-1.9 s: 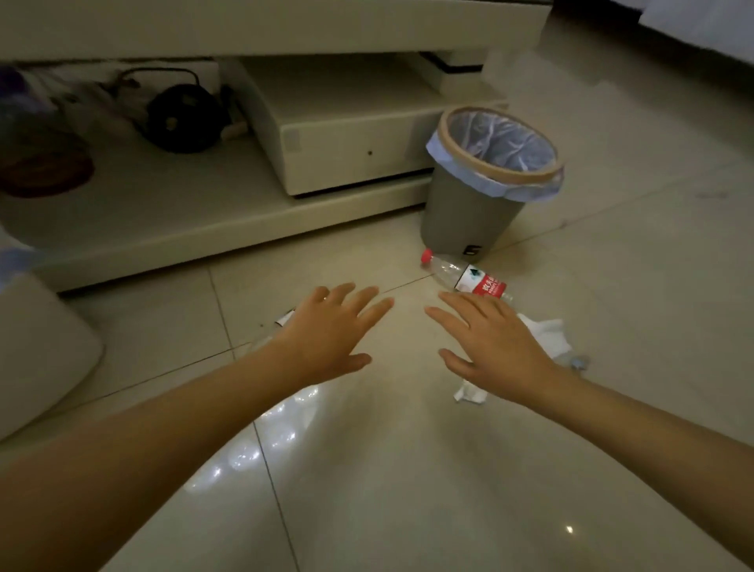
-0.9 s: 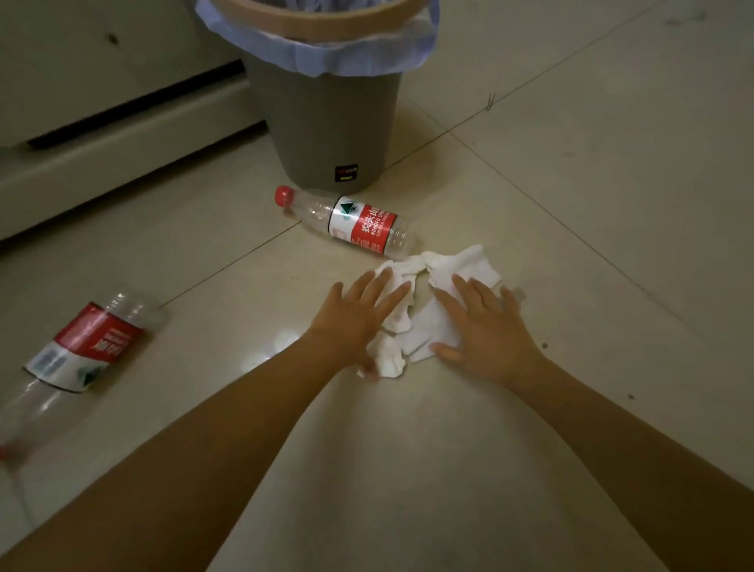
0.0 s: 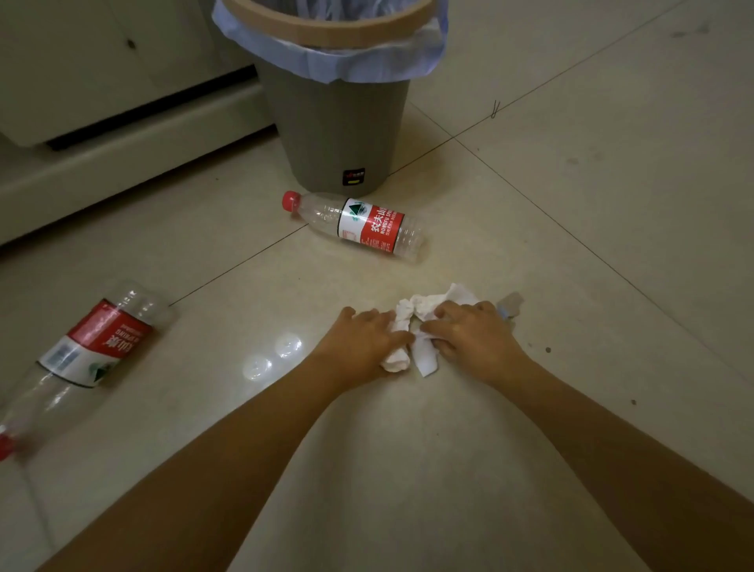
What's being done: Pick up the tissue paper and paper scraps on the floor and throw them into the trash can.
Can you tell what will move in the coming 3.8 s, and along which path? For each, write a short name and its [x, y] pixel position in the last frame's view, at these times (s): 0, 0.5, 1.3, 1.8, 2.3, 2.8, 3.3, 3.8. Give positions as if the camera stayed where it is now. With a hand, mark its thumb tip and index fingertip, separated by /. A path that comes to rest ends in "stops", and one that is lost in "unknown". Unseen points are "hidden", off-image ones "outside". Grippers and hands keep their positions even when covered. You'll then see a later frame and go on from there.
crumpled white tissue: [398, 339] [304, 351] [412, 342] [395, 345] [320, 345] outside hidden outside
white tissue sheet: [437, 317] [394, 336] [470, 315] [438, 327] [385, 350] outside hidden outside
left hand: [398, 369]/[409, 331] [278, 380]/[306, 349] [373, 376]/[407, 341] [357, 382]/[390, 343] [291, 382]/[323, 342] outside unknown
right hand: [440, 348]/[429, 336] [421, 343]/[401, 331] [450, 339]/[476, 284] [441, 339]/[450, 311] [397, 358]/[385, 343] outside unknown

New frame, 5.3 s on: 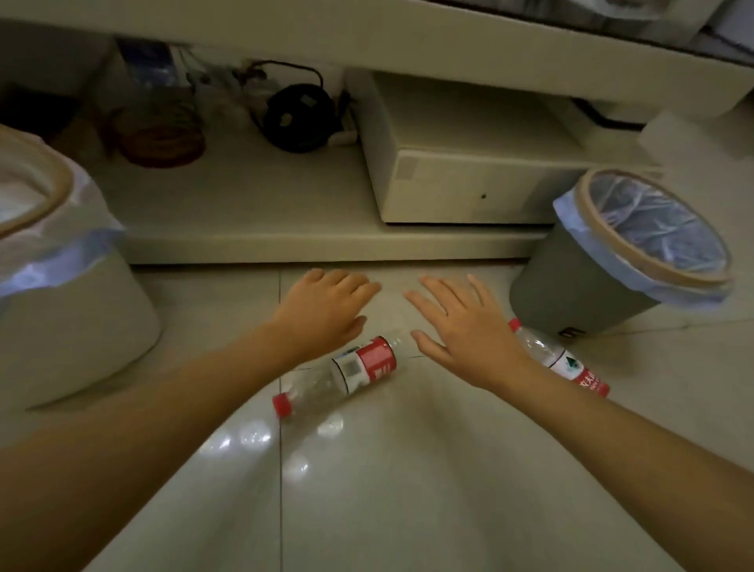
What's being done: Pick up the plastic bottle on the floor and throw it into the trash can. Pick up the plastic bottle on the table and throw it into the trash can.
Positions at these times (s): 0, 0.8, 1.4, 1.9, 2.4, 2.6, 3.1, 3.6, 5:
clear bottle with red cap and label: [348, 373] [398, 400] [414, 419] [459, 415] [508, 278] [595, 204] [729, 154] [669, 254] hidden
clear bottle with red cap and label: [562, 362] [562, 362] [562, 362] [545, 366] [547, 273] [636, 203] outside [698, 260] hidden
left hand: [368, 317]/[381, 278] [465, 408]/[441, 391] [443, 406]/[391, 359] [494, 404]/[437, 359] [543, 284]/[495, 215] [618, 222]/[582, 134] [733, 175]/[712, 90] [690, 205]/[666, 140] outside
right hand: [415, 330]/[413, 294] [479, 379]/[469, 357] [509, 379]/[502, 349] [552, 383]/[550, 336] [557, 289]/[563, 227] [641, 215]/[658, 152] [739, 170]/outside [695, 189]/[720, 155] outside

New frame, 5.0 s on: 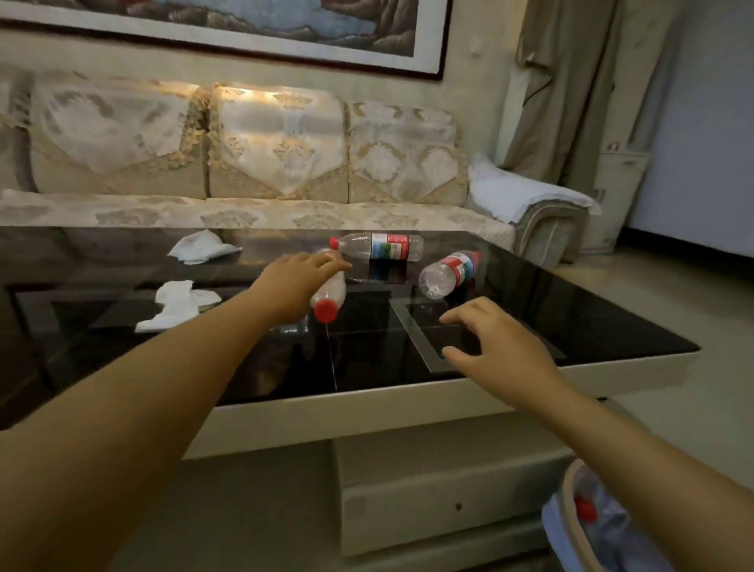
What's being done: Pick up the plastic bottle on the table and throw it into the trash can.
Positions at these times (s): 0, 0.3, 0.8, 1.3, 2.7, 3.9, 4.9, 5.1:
clear bottle with red cap and label: [329, 289] [329, 281] [337, 289] [330, 261] [628, 463] hidden hidden hidden
clear bottle with red cap and label: [449, 274] [449, 274] [447, 274] [437, 277] [667, 470] hidden hidden hidden
small crumpled white tissue: [178, 305] [178, 305] [178, 305] [178, 305] [178, 305] [178, 305] [167, 277] [164, 270]
left hand: [308, 307]/[348, 259] [328, 306]/[343, 258] [367, 293]/[345, 244] [359, 264]/[321, 243] [657, 485]/[606, 414] [311, 308]/[305, 272] [171, 277]/[160, 269] [165, 268]/[154, 259]
right hand: [440, 344]/[436, 312] [430, 308]/[430, 285] [436, 264]/[446, 248] [414, 265]/[428, 263] [673, 516]/[692, 443] [369, 317]/[374, 287] [172, 263]/[193, 240] [182, 263]/[191, 241]

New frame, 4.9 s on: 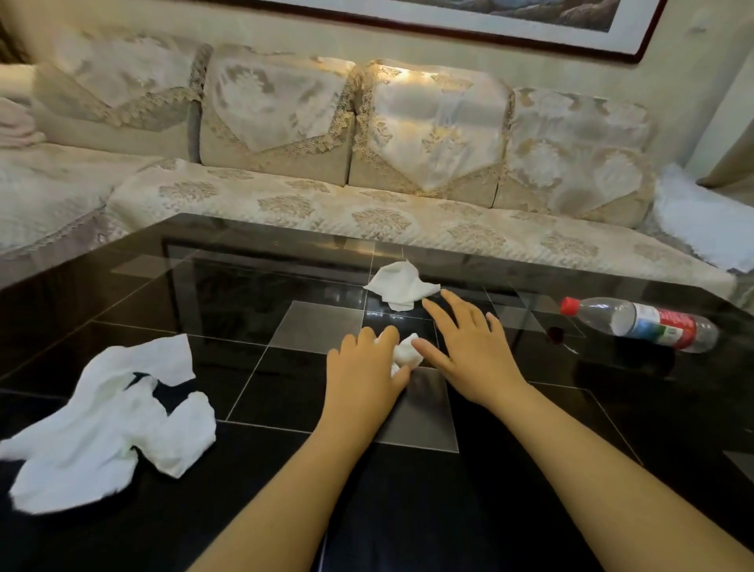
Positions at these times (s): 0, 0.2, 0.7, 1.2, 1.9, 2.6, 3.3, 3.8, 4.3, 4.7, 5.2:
small crumpled white tissue: [404, 353] [391, 334] [376, 313] [368, 335] outside outside hidden hidden hidden hidden hidden
folded white tissue: [401, 284] [401, 284] [395, 289] [401, 341] outside outside hidden hidden hidden hidden hidden
large crumpled white tissue: [112, 422] [112, 422] [112, 422] [112, 422] [112, 422] [112, 422] [112, 422] [160, 405] [83, 498] outside hidden
left hand: [411, 356]/[394, 338] [395, 333]/[378, 314] [378, 313]/[359, 291] [362, 337]/[352, 313] outside outside outside [196, 453]/[161, 346] outside outside outside/[390, 490]
right hand: [416, 337]/[428, 297] [404, 320]/[410, 288] [383, 300]/[381, 288] [405, 351]/[403, 346] outside outside outside [161, 538]/[191, 412] [175, 544]/[197, 424] [217, 564]/[197, 473] [436, 511]/[435, 420]

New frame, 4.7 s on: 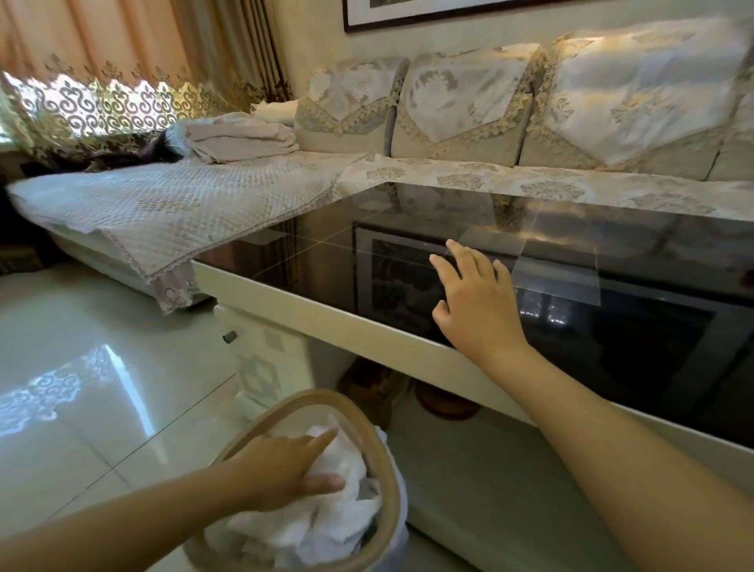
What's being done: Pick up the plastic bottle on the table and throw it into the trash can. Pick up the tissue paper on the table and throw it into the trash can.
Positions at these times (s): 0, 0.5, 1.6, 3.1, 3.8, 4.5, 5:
left hand: [345, 478]/[345, 427] [552, 276]/[545, 249] outside outside unknown
right hand: [441, 300]/[436, 254] [575, 302]/[580, 247] outside unknown

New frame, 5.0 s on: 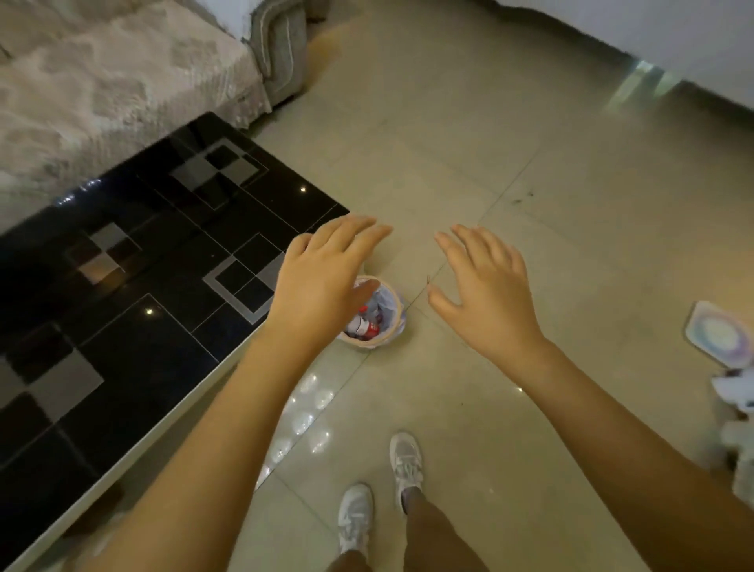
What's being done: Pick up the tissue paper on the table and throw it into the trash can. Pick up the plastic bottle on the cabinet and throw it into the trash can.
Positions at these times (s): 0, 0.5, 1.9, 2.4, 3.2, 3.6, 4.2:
left hand: [372, 281]/[382, 221] [457, 276]/[474, 180] outside outside outside outside outside
right hand: [433, 287]/[443, 237] [583, 261]/[603, 180] outside outside outside outside outside

